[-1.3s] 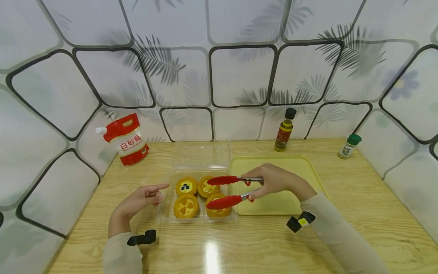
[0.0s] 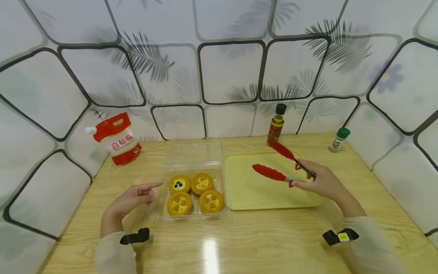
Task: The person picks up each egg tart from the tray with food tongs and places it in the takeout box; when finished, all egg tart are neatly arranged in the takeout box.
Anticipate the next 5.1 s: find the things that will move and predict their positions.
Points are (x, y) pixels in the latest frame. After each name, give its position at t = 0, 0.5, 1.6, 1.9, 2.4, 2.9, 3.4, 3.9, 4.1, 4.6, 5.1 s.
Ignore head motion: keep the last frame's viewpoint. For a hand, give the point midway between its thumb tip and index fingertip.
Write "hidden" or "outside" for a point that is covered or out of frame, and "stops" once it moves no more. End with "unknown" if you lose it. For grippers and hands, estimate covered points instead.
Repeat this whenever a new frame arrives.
red and steel food tongs: (294, 170) (329, 173) (345, 179) (346, 179) (344, 183) stops
right hand: (295, 171) (328, 170) (342, 180) (343, 179) (347, 159) (277, 154) (229, 156) (222, 156) (222, 156) (222, 156) (225, 169)

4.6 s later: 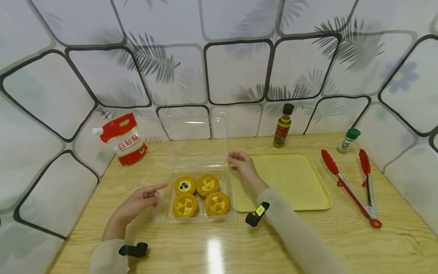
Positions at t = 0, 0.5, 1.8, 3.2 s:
clear plastic takeout box of egg tarts: (199, 194) (198, 194) (196, 195) (197, 174)
left hand: (164, 190) (161, 190) (155, 203) (160, 182)
right hand: (228, 157) (231, 170) (231, 202) (228, 180)

